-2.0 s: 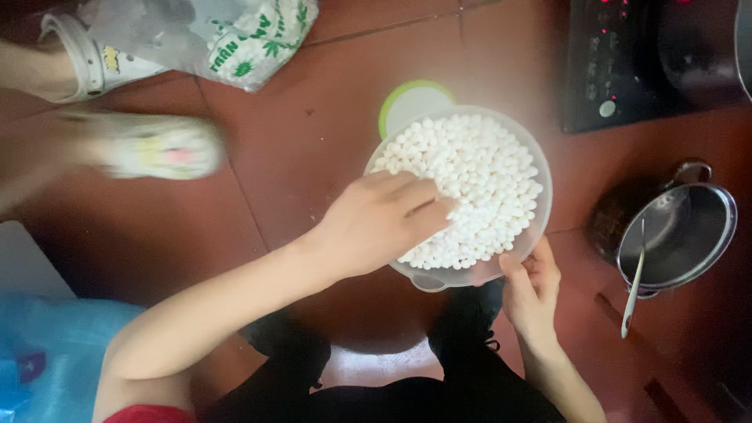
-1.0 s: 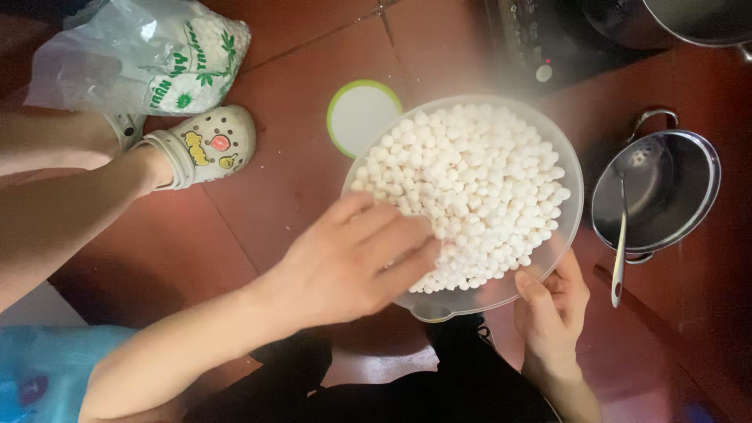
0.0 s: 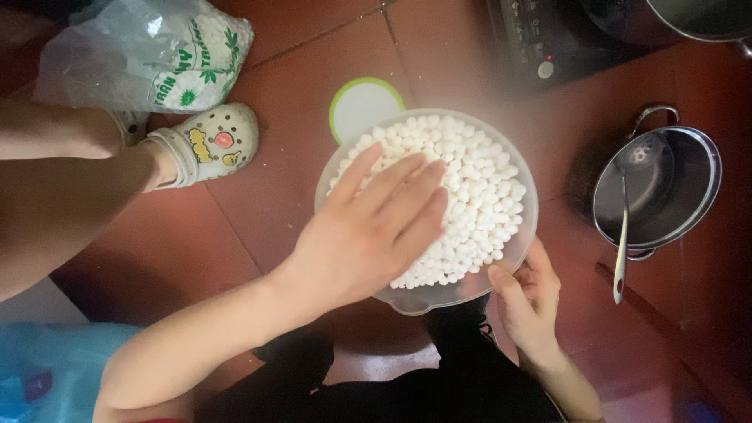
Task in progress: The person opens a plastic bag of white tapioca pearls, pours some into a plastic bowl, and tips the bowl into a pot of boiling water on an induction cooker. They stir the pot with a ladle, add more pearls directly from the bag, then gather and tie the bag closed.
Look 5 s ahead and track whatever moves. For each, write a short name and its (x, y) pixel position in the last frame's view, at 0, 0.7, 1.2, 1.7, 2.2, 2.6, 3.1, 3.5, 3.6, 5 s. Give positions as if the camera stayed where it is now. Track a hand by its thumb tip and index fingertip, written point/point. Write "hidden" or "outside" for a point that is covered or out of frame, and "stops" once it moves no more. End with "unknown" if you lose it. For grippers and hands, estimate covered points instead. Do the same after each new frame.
translucent plastic bowl: (427, 210) (415, 205) (409, 207) (463, 208) (477, 212) (496, 221) (491, 222) (334, 200) (345, 211) outside
long metal slotted ladle: (624, 226) (624, 226) (624, 226) (624, 226) (624, 226) (624, 226) (624, 226) (624, 226) (624, 226) (718, 180)
left hand: (425, 236)/(438, 203) (474, 270)/(485, 237) (442, 267)/(458, 238) (358, 165)/(364, 106) (385, 207)/(384, 138) (411, 242)/(390, 139) (391, 232)/(388, 165) (256, 196)/(273, 176) (266, 203)/(288, 179) outside
right hand: (495, 271)/(506, 227) (487, 265)/(496, 218) (477, 264)/(490, 220) (519, 267)/(533, 221) (537, 276)/(552, 230) (547, 289)/(566, 233) (548, 276)/(564, 229) (588, 242)/(608, 231) (615, 251)/(640, 264) (633, 222)/(636, 228)

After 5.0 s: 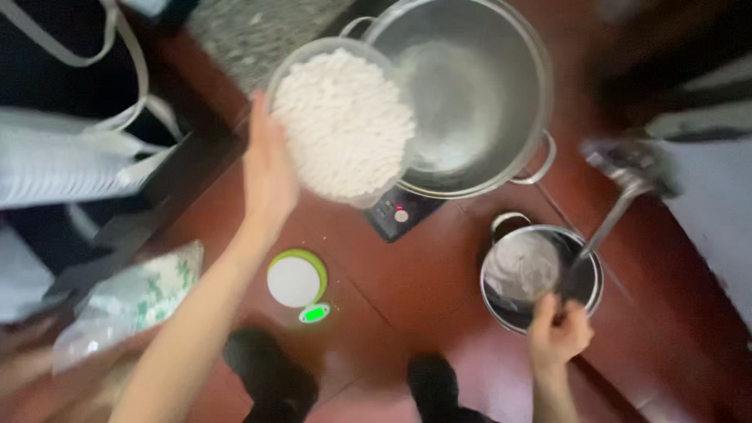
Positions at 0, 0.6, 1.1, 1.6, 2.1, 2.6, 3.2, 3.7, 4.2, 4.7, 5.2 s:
translucent plastic bowl: (341, 122) (347, 83) (361, 76) (363, 84) (356, 75) (366, 80) (377, 81) (368, 81) stops
long metal slotted ladle: (607, 223) (639, 218) (533, 199) (525, 177) (501, 167) (461, 154) (501, 170) (457, 155) (476, 184) (445, 153) (470, 183)
left hand: (275, 113)/(260, 85) (295, 47)/(278, 9) (324, 36)/outside (325, 42)/outside (314, 38)/outside (330, 50)/(300, 5) (350, 46)/outside (347, 42)/outside (354, 40)/outside (353, 38)/outside (359, 31)/outside
right hand: (546, 285)/(554, 289) (625, 305)/(647, 277) (556, 229)/(564, 201) (540, 196)/(545, 163) (539, 216)/(534, 174) (487, 178)/(490, 158) (528, 209)/(532, 189) (483, 181)/(485, 158) (511, 231)/(513, 210) (474, 173)/(473, 153) (514, 220)/(514, 206)

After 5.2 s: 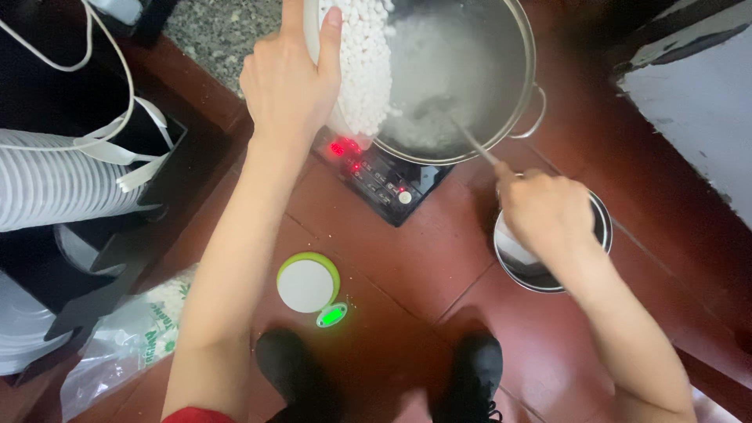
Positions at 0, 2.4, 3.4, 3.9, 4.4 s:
translucent plastic bowl: (348, 66) (416, 53) (286, 148) (262, 155) (299, 197)
long metal slotted ladle: (469, 137) (441, 127) (445, 100) (497, 135) (474, 72)
left hand: (336, 20)/outside (438, 67)/(418, 4) (177, 176)/(201, 130) (155, 186)/(191, 151) (188, 205)/(205, 164)
right hand: (508, 182)/(505, 170) (477, 167)/(470, 145) (483, 142)/(479, 125) (530, 183)/(533, 171) (500, 119)/(506, 114)

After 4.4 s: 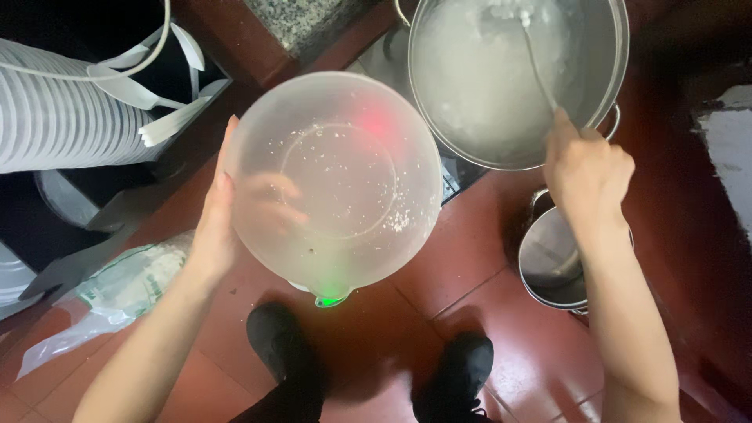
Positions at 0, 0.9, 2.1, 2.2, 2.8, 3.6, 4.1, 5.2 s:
translucent plastic bowl: (336, 182) (392, 244) (312, 263) (313, 262) (317, 261) (318, 261) (323, 258) (328, 262)
long metal slotted ladle: (538, 75) (506, 130) (519, 146) (516, 135) (543, 124) (521, 143) (563, 187) (565, 103)
left hand: (220, 177)/(232, 126) (256, 290)/(240, 156) (262, 258)/(264, 238) (265, 257)/(267, 235) (274, 259)/(281, 249) (279, 258)/(285, 253) (283, 257)/(286, 242) (291, 260)/(281, 235)
right hand: (553, 132)/(560, 128) (541, 184)/(545, 164) (562, 198)/(555, 218) (563, 186)/(549, 196) (563, 198)/(562, 204) (561, 197)/(548, 216) (617, 255)/(601, 275) (603, 179)/(616, 162)

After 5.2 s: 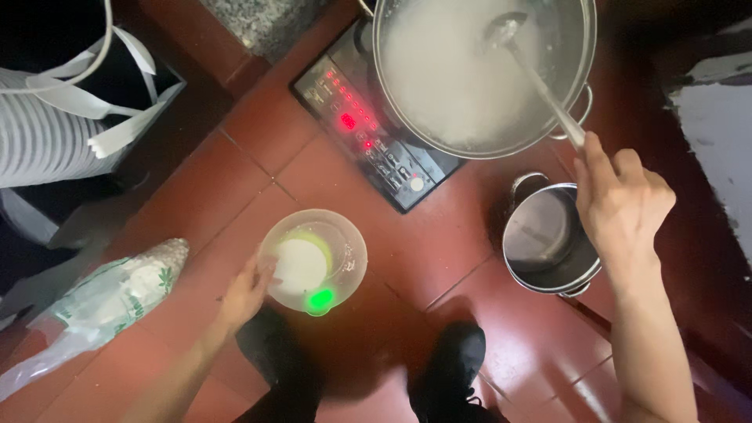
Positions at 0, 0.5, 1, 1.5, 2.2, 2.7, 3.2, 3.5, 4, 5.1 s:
long metal slotted ladle: (539, 86) (525, 57) (513, 128) (472, 80) (542, 145) (507, 60) (503, 73) (539, 88) (516, 143) (534, 67)
left hand: (276, 261)/(265, 236) (276, 261)/(268, 236) (276, 262)/(269, 237) (279, 260)/(273, 237) (279, 228)/(269, 192) (323, 292)/(350, 258) (322, 297)/(359, 273) (330, 302)/(361, 275) (337, 308)/(365, 275) (343, 318)/(371, 292)
right hand: (580, 160)/(593, 142) (553, 112)/(556, 88) (557, 192)/(556, 168) (522, 129)/(515, 124) (584, 201)/(585, 185) (549, 112)/(549, 114) (543, 128)/(540, 114) (579, 182)/(580, 159) (553, 205)/(552, 190) (581, 153)/(594, 136)

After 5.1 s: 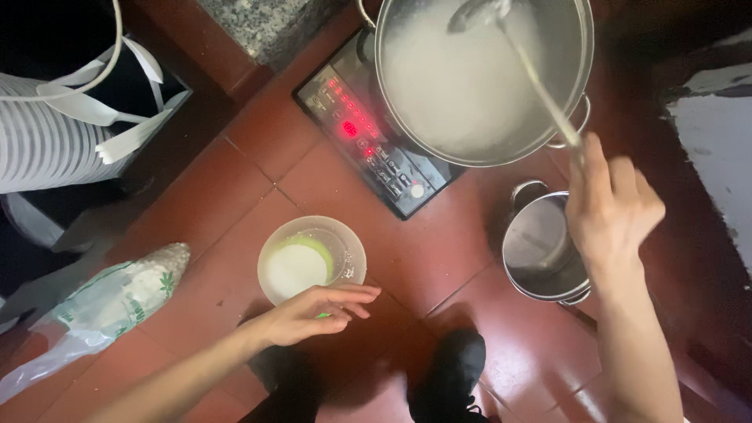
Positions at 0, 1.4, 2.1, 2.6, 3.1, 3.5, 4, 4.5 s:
long metal slotted ladle: (533, 78) (566, 117) (549, 52) (595, 128) (517, 167) (556, 149) (583, 93) (511, 63)
left hand: (344, 324)/(372, 299) (351, 352)/(363, 308) stops
right hand: (580, 161)/(593, 145) (607, 210)/(614, 192) (581, 119)/(580, 92) (640, 186)/(646, 171) (604, 214)/(586, 206) (632, 230)/(628, 209) (605, 149)/(610, 128) (547, 123)/(535, 100)

